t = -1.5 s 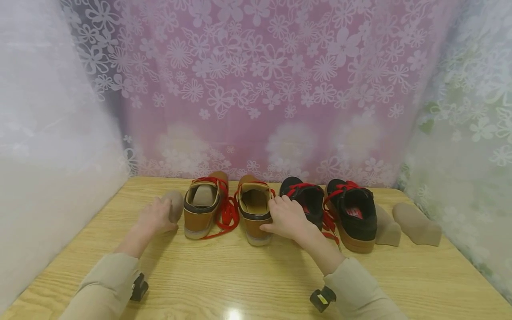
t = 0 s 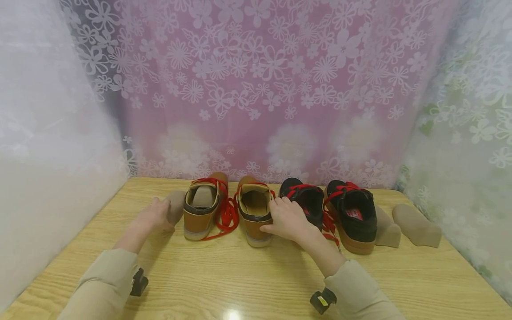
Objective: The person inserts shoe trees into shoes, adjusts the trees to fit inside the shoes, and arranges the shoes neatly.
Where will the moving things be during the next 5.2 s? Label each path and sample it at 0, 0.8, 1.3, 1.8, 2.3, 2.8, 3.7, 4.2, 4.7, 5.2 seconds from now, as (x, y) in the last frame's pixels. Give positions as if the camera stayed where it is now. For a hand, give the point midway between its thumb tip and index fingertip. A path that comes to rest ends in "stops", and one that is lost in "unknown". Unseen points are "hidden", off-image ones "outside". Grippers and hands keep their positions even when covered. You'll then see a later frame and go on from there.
beige cardboard shoe tree: (174, 205) (174, 205) (173, 204) (170, 200) (175, 191) (179, 184) (212, 183) (223, 186) (227, 189) (235, 194)
left hand: (178, 216) (175, 214) (173, 209) (168, 204) (174, 195) (178, 188) (209, 185) (221, 189) (226, 192) (235, 195)

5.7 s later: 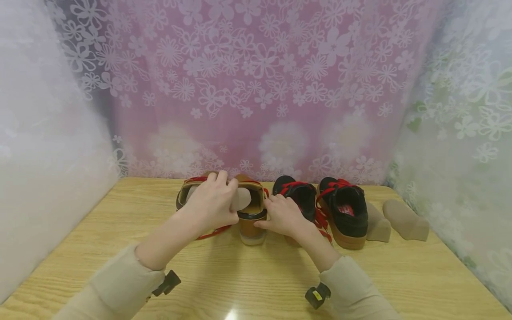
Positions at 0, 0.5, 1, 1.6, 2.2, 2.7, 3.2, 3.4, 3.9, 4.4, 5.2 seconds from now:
beige cardboard shoe tree: (241, 198) (250, 203) (254, 201) (256, 199) (255, 198) (256, 198) (256, 197) (256, 197) (256, 196) (256, 197) hidden
left hand: (239, 199) (248, 204) (254, 200) (256, 198) (256, 196) (259, 197) stops

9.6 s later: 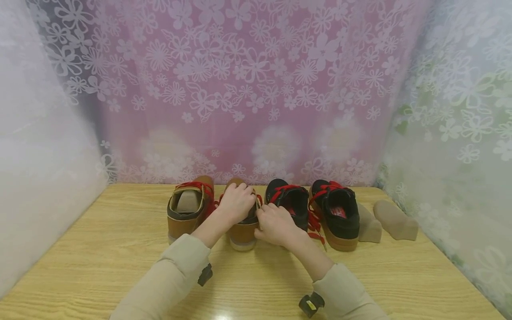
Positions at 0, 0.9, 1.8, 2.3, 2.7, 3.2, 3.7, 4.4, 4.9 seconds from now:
left hand: (255, 202) (252, 202) (264, 209) (283, 220) (292, 225) stops
right hand: (265, 227) (264, 225) (282, 228) (307, 225) (335, 217) (368, 211) (386, 213) (371, 229) (367, 228)

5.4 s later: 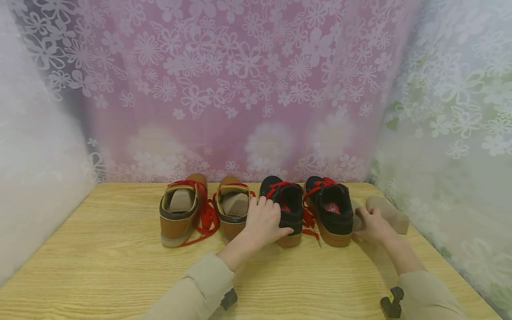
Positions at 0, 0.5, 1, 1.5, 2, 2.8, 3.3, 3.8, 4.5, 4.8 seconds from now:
beige cardboard shoe tree: (358, 218) (359, 217) (360, 216) (364, 213) (367, 208) (371, 196) (365, 192) (355, 191) (341, 189) (332, 190)
right hand: (359, 223) (359, 223) (365, 220) (374, 220) (381, 212) (382, 201) (378, 197) (369, 196) (356, 194) (347, 196)

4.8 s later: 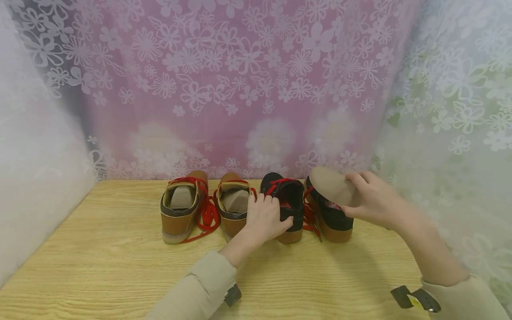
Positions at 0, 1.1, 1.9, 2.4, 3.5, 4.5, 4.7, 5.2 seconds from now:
beige cardboard shoe tree: (333, 186) (314, 194) (306, 196) (305, 197) (297, 194) (290, 192) stops
right hand: (348, 193) (330, 195) (323, 195) (321, 197) (307, 193) (297, 189) (297, 189) (293, 192)

